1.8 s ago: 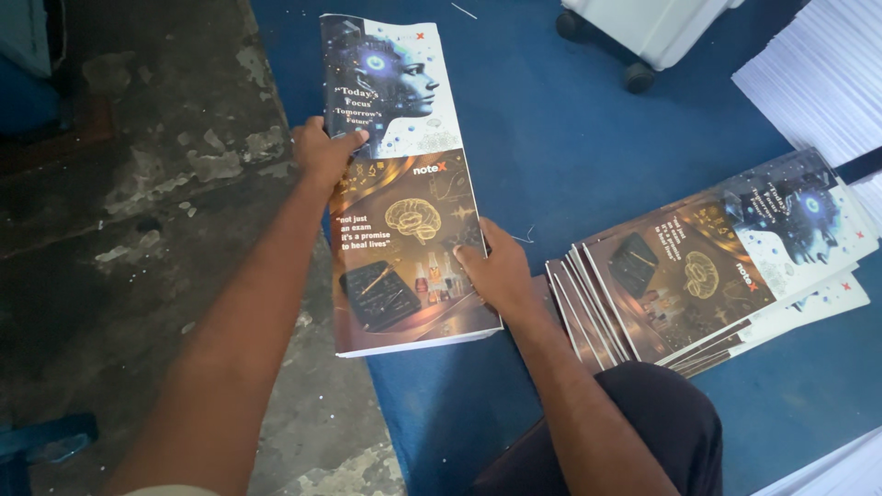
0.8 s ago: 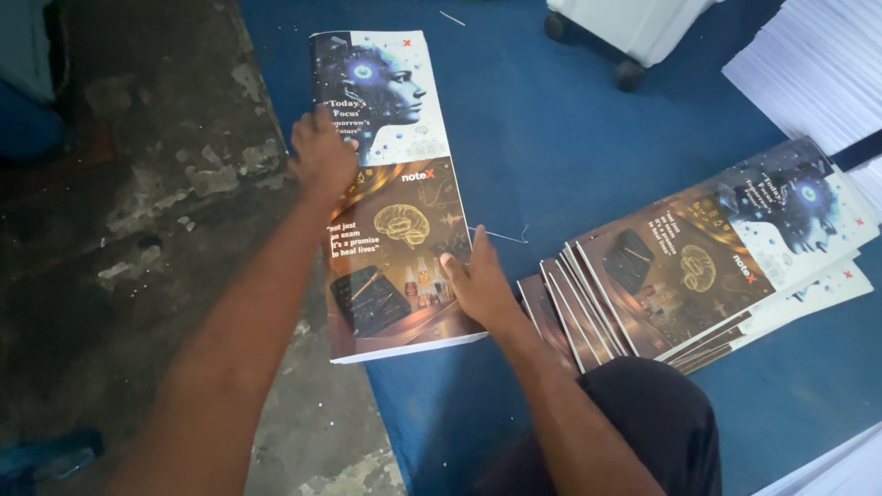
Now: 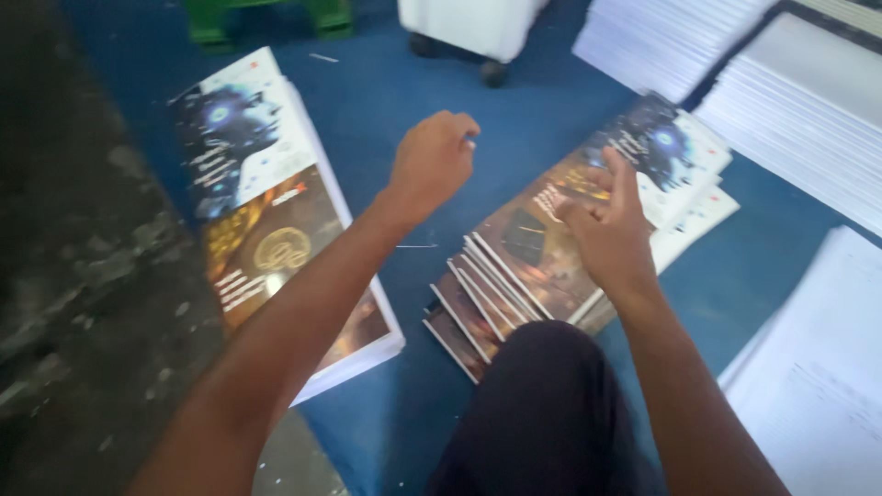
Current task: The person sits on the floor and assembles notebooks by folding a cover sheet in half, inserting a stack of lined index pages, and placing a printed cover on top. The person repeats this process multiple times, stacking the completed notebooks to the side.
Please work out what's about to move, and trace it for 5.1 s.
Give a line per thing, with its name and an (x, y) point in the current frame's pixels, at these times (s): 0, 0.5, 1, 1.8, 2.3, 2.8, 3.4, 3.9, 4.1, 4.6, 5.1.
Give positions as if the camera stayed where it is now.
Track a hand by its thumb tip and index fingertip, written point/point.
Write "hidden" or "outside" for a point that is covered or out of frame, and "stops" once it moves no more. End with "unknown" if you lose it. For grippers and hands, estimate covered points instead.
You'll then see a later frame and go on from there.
folded white index sheet: (824, 372) (824, 372) (824, 372) (832, 376) (833, 379) (845, 376) (873, 375) (850, 365) (821, 358) (794, 355) (795, 361)
left hand: (468, 143)/(474, 134) (717, 217)/(715, 215) (810, 322)/(803, 316) (721, 445)/(742, 437) (713, 448)/(722, 441) (728, 451)/(741, 438) (835, 391)/(794, 404) (784, 364)/(770, 373) (746, 340)/(739, 347) (702, 317)/(688, 320) (684, 322)/(673, 316)
right hand: (561, 202)/(607, 152) (733, 330)/(788, 291) (833, 443)/(878, 416) (829, 490)/outside outside outside (867, 422)/(872, 447) (766, 403)/(785, 425) (801, 396)/(791, 390) (742, 427)/(794, 416) (743, 441)/(803, 434)

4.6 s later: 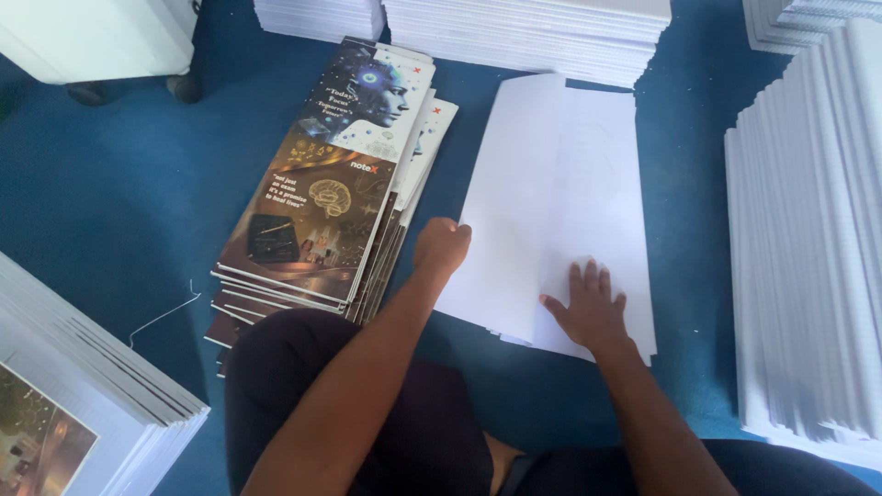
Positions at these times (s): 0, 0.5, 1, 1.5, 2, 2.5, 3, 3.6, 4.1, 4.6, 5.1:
folded white index sheet: (549, 218) (553, 222) (560, 223) stops
left hand: (463, 227)/(460, 234) (457, 238)/(452, 236) (447, 249)/(443, 246) (449, 257)/(443, 250) (445, 257)/(437, 249) (473, 227)/(463, 225) (506, 232)/(496, 233) (742, 263)/(722, 262) outside/(863, 258) outside/(876, 282) (835, 225)/(828, 252)
right hand: (544, 296)/(576, 264) (550, 307)/(589, 273) (560, 312)/(598, 277) (562, 315)/(598, 279) (562, 317)/(594, 288) (617, 255)/(638, 237) (853, 251)/outside (876, 311)/outside (881, 292)/outside (863, 292)/outside outside

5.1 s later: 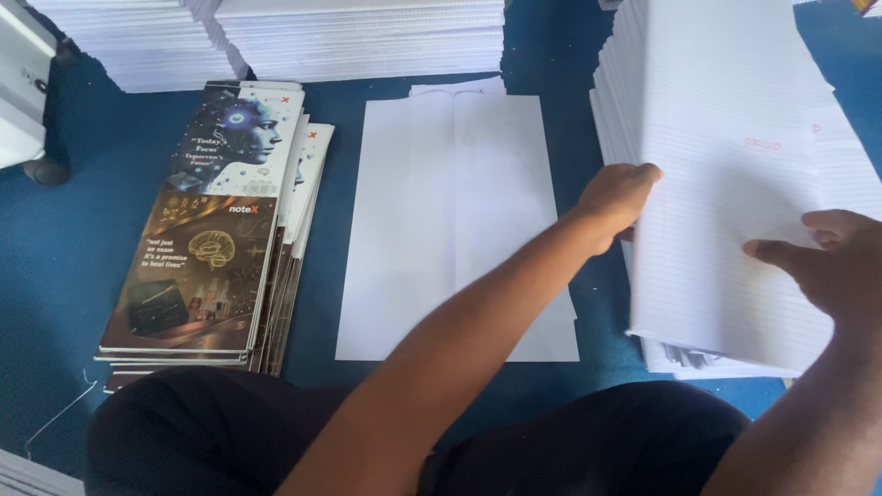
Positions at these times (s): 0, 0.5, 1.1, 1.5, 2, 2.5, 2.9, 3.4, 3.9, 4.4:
folded white index sheet: (455, 223) (455, 223) (455, 223) (455, 223) (455, 223) (447, 222) (441, 227) (428, 228) (419, 229) (484, 221)
folded bundle of lined pages: (728, 163) (698, 172) (659, 180) (638, 191) (580, 197) (553, 200) (544, 204) (527, 214) (508, 218) hidden
left hand: (656, 172)/(662, 197) (640, 198)/(630, 190) (569, 216)/(573, 198) (536, 219)/(541, 203) (490, 251)/(488, 239) (379, 256)/(339, 247) (372, 266)/(344, 249) (353, 251)/(347, 236) (392, 233)/(397, 219) (418, 237)/(418, 229)
right hand: (743, 249)/(819, 227) (714, 255)/(799, 242) (685, 208)/(757, 200) (673, 173)/(702, 180) (595, 201)/(612, 176) (558, 202)/(564, 179) (545, 203)/(556, 182) (534, 211)/(544, 190) (516, 212)/(525, 192) (511, 216)/(515, 199)

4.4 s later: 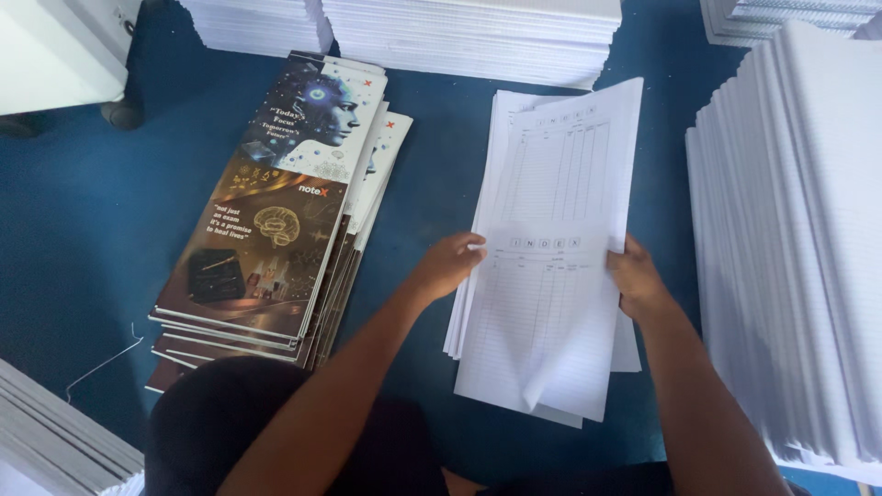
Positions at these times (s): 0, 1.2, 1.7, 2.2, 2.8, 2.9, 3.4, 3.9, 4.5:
folded white index sheet: (551, 245) (530, 242) (530, 240) (531, 239) (532, 238) (532, 238) (535, 237) (534, 239) (527, 239)
left hand: (485, 253)/(483, 243) (457, 214)/(479, 219) (456, 213)/(478, 217) (455, 212)/(477, 215) (454, 212)/(475, 216) (455, 211)/(476, 215) (464, 211)/(482, 219) (478, 215)/(492, 215) (483, 227)/(486, 231)
right hand: (589, 248)/(593, 230) (568, 249)/(572, 226) (567, 250)/(570, 227) (569, 248)/(568, 229) (569, 253)/(566, 230) (569, 253)/(568, 230) (569, 242)/(567, 226) (565, 238)/(563, 226) (554, 243)/(559, 229)

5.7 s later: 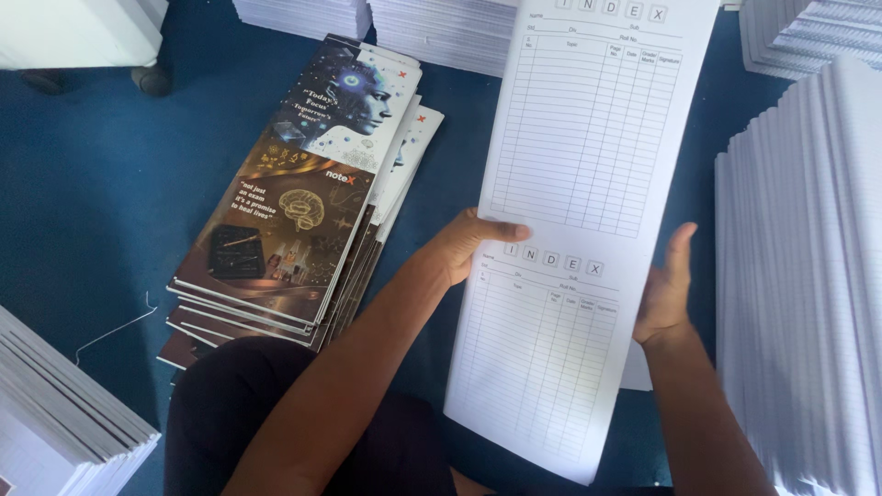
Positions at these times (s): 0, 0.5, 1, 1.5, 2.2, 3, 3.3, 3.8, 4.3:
folded white index sheet: (561, 245) (553, 241) (574, 237) (568, 248) (571, 261) (570, 260) (571, 261) (589, 267) (617, 265)
printed noteX cover: (310, 167) (310, 167) (310, 167) (310, 167) (307, 170) (329, 182) (375, 191) (471, 243) (480, 250)
left hand: (525, 233)/(535, 215) (520, 231)/(525, 215) (506, 203)/(514, 207) (518, 230)/(511, 236) (381, 228)/(338, 192) (394, 216)/(386, 206) (441, 219)/(425, 213) (520, 281)/(506, 261) (520, 280)/(506, 259)
right hand: (687, 228)/(612, 227) (578, 255)/(586, 236) (597, 247)/(610, 224) (593, 253)/(607, 235) (594, 261)/(608, 246) (594, 260)/(607, 245) (597, 260)/(611, 246) (612, 265)/(626, 251) (647, 267)/(661, 247)

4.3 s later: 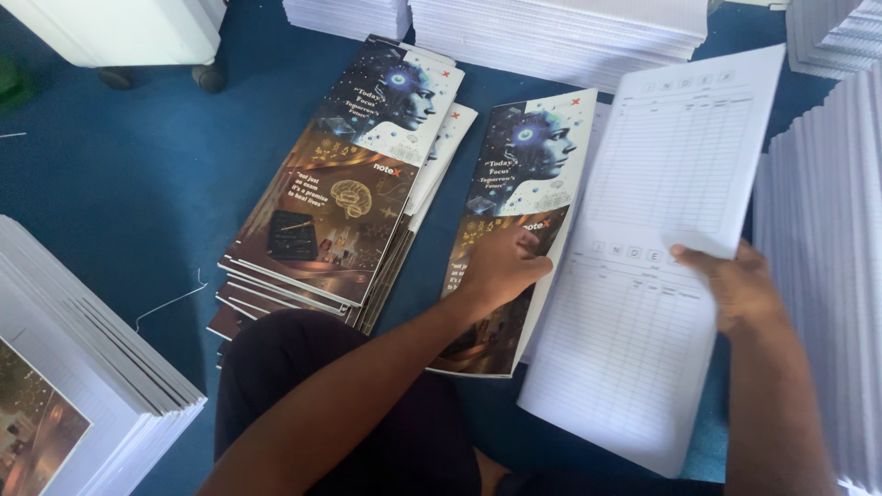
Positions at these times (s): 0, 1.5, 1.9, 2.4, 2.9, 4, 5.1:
folded white index sheet: (645, 252) (721, 235) (664, 241) (647, 272) (684, 230) hidden hidden
printed noteX cover: (513, 223) (514, 226) (540, 224) (575, 238) (586, 248) (587, 239) (593, 234)
left hand: (547, 263)/(534, 243) (540, 297)/(547, 277) (563, 292)/(575, 254) (590, 311)/(612, 277) (585, 282)/(592, 240) (511, 192)/(533, 198) (515, 189)/(537, 196)
right hand: (675, 254)/(691, 236) (756, 241)/(778, 220) (674, 241)/(691, 228) (634, 257)/(643, 246) (647, 247)/(640, 241) (646, 248)/(646, 228) (647, 250)/(646, 237)

